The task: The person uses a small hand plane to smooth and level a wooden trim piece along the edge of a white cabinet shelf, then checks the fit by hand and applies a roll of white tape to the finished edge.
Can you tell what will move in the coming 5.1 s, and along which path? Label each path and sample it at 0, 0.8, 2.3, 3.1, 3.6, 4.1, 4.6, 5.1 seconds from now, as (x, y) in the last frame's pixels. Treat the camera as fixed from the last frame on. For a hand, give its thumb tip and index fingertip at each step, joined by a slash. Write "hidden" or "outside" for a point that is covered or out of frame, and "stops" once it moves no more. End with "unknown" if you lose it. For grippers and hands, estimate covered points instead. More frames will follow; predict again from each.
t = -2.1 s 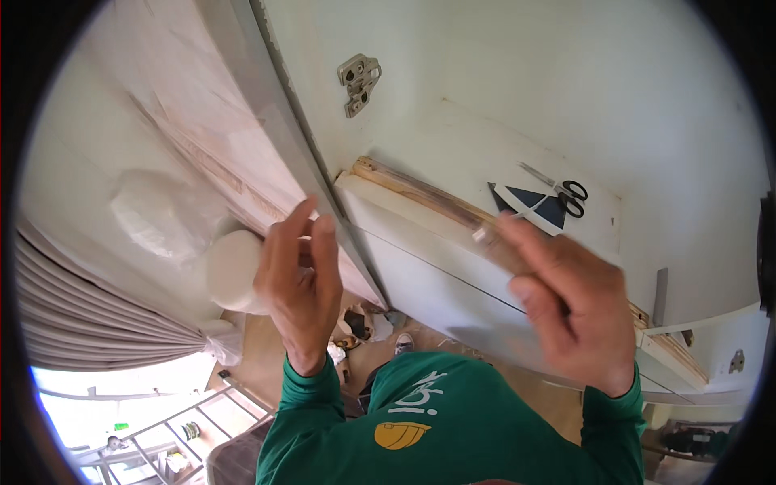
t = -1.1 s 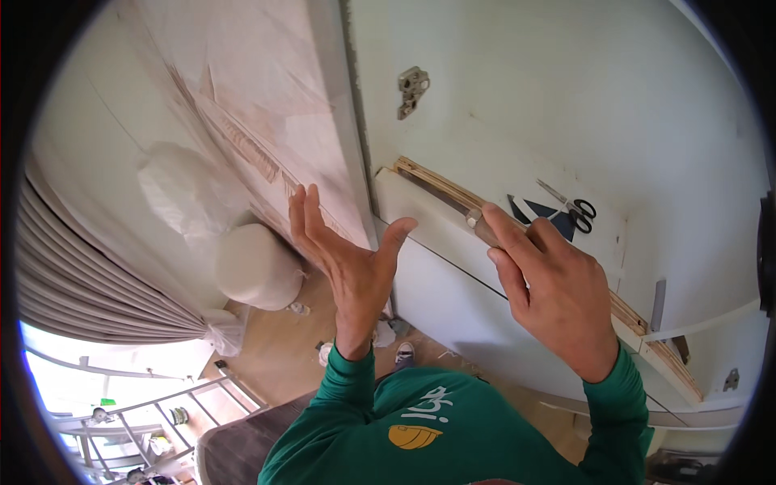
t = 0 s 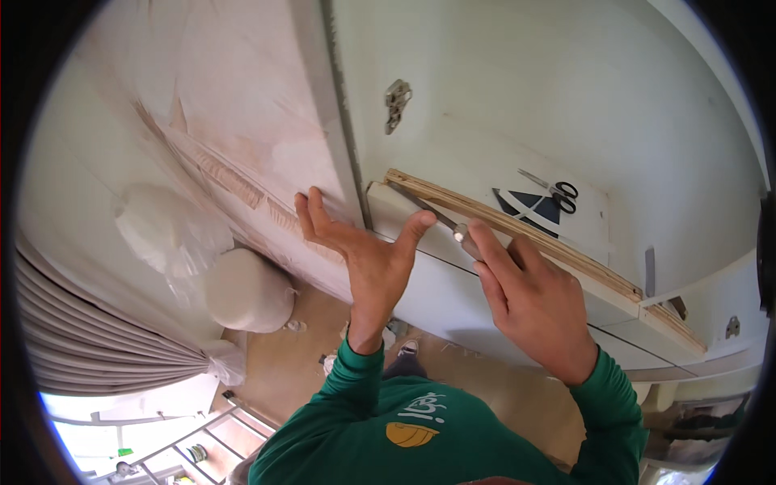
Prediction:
metal file with wooden handle: (461, 233) (468, 223) (521, 269) (615, 374) (582, 365) (587, 296) (579, 272) (584, 273)
left hand: (433, 218)/(310, 193) (434, 216)/(312, 194) (382, 192)/(364, 188) (607, 306)/(594, 289) (608, 309)/(584, 266) (616, 302)/(607, 277) (608, 282)/(596, 254) (608, 286)/(597, 257)
right hand: (484, 271)/(478, 221) (496, 251)/(484, 207) (533, 311)/(547, 269) (602, 394)/(608, 372) (564, 388)/(566, 360) (566, 307)/(552, 278) (478, 258)/(534, 248) (477, 218)/(512, 236)

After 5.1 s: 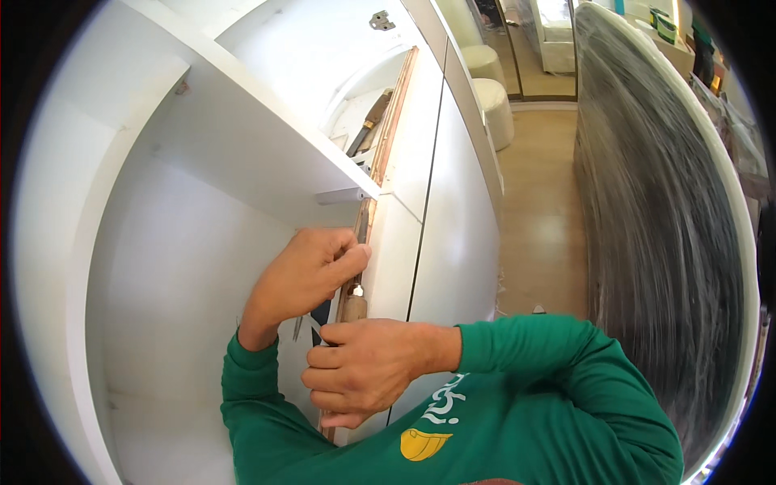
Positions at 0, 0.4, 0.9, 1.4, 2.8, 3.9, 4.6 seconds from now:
left hand: (365, 250)/(341, 271) (330, 323)/(371, 316) (333, 291)/(375, 318) (346, 286)/(375, 316) (358, 288)/(375, 309) (359, 279)/(368, 303) (357, 288)/(368, 314)
right hand: (328, 420)/(338, 383) (322, 423)/(342, 386) (335, 414)/(361, 384) (340, 415)/(364, 386) (354, 407)/(374, 380) (356, 399)/(375, 373) (349, 412)/(369, 386)

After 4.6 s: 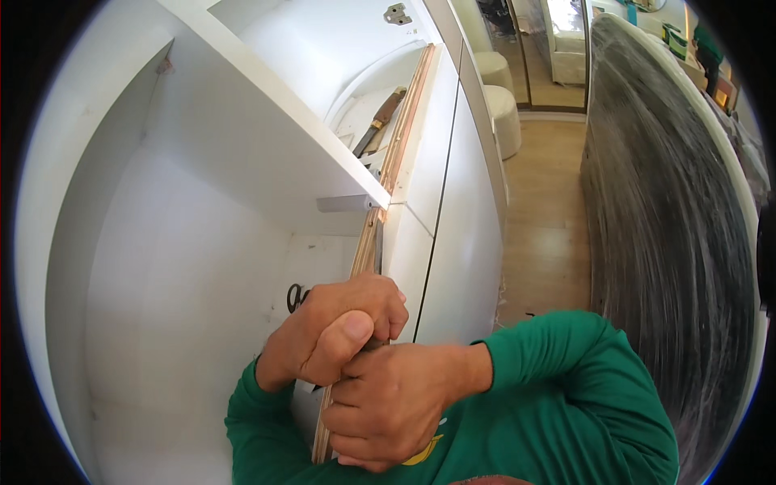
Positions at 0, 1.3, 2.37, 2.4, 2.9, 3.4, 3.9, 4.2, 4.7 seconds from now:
metal file with wooden handle: (371, 323) (371, 323) (370, 313) (369, 315) (362, 313) (360, 316) (368, 301) (363, 323) (366, 305)
left hand: (362, 320)/(372, 345) (368, 326)/(369, 348) (368, 304)/(365, 321) (367, 301)/(364, 318) (370, 295)/(376, 313) (405, 351)/(389, 328) (415, 318)/(399, 306) (410, 347)/(390, 327) (419, 303)/(399, 305)
right hand: (347, 449)/(370, 423) (346, 447)/(367, 422) (340, 434)/(357, 410) (339, 431)/(355, 408) (332, 424)/(343, 402) (339, 427)/(339, 409) (343, 420)/(343, 401) (349, 440)/(347, 420) (346, 419)/(343, 399)

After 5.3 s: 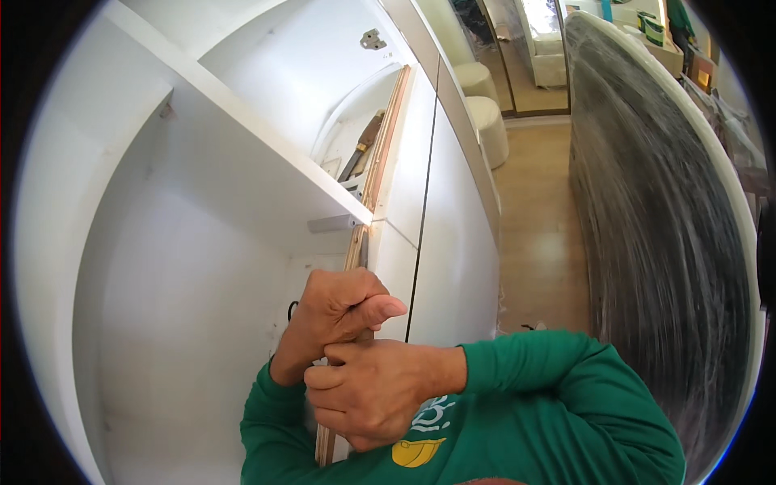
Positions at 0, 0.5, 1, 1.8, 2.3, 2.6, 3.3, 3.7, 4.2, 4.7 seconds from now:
metal file with wooden handle: (356, 315) (358, 310) (363, 310) (449, 144) (478, 161) (470, 172) (443, 193) (442, 193) (447, 205) (437, 210)
left hand: (404, 306)/(380, 313) (406, 296)/(374, 308) (412, 288)/(381, 307) (396, 164)/(430, 121) (368, 245)/(333, 273) (370, 239)/(335, 279) (411, 227)/(350, 277) (404, 225)/(350, 278) (403, 224)/(351, 274) (392, 242)/(339, 278)
right hand: (349, 430)/(346, 408) (356, 431)/(352, 405) (364, 428)/(361, 404) (558, 136)/(479, 116) (521, 157)/(492, 140) (510, 159)/(481, 149) (490, 182)/(452, 172) (486, 182)/(454, 175) (494, 202)/(454, 187) (483, 210)/(452, 193)

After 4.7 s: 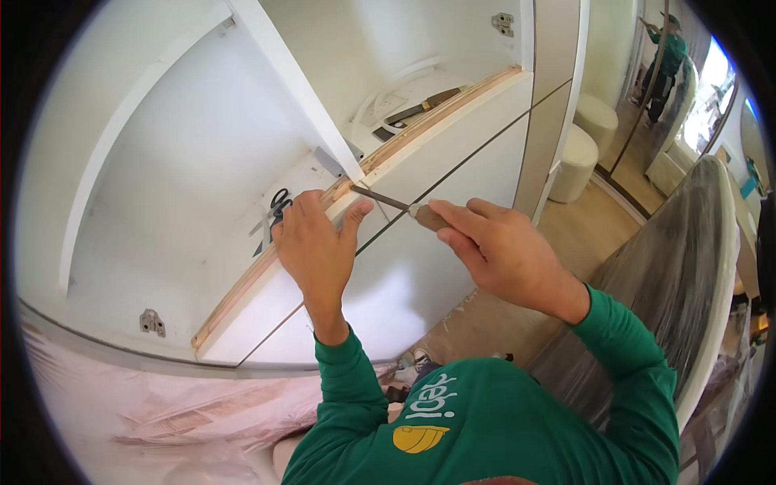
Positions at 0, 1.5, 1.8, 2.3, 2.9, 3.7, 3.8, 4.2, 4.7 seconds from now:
metal file with wooden handle: (413, 211) (408, 224) (408, 227) (408, 219) (431, 190) (428, 181) (424, 196) (416, 217) (414, 233)
left hand: (372, 203)/(321, 199) (401, 210)/(329, 206) (401, 210)/(331, 209) (402, 209)/(330, 203) (402, 191)/(332, 215) (389, 191)/(329, 213) (392, 197)/(327, 209) (397, 206)/(327, 204) (395, 208)/(329, 199)
right hand: (448, 240)/(437, 208) (438, 255)/(429, 216) (432, 267)/(426, 225) (438, 254)/(432, 214) (472, 208)/(445, 177) (467, 188)/(440, 166) (463, 213)/(440, 185) (449, 250)/(432, 209) (433, 276)/(428, 229)

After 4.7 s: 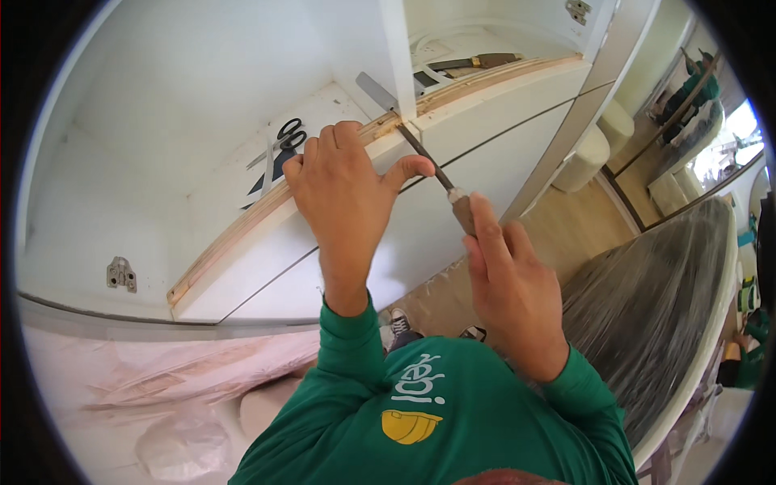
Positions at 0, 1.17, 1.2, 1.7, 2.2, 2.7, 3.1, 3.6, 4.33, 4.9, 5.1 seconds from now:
metal file with wooden handle: (456, 195) (509, 198) (505, 198) (497, 201) (521, 201) (497, 222) (410, 238) (329, 213) (317, 189) (325, 181) (325, 182)
left hand: (434, 163)/(353, 139) (395, 158)/(385, 128) (395, 159)/(385, 129) (397, 164)/(395, 128) (382, 189)/(366, 143) (420, 173)/(352, 142) (334, 183)/(336, 152) (303, 218)/(345, 231) (259, 226)/(322, 212) (277, 208)/(326, 199) (278, 210)/(327, 199)
right hand: (468, 247)/(475, 194) (520, 238)/(524, 206) (518, 240)/(522, 208) (511, 237)/(509, 209) (531, 246)/(513, 214) (491, 252)/(488, 224) (395, 270)/(422, 225) (284, 262)/(316, 226) (268, 259)/(262, 232) (277, 244)/(274, 222) (276, 245)/(276, 227)

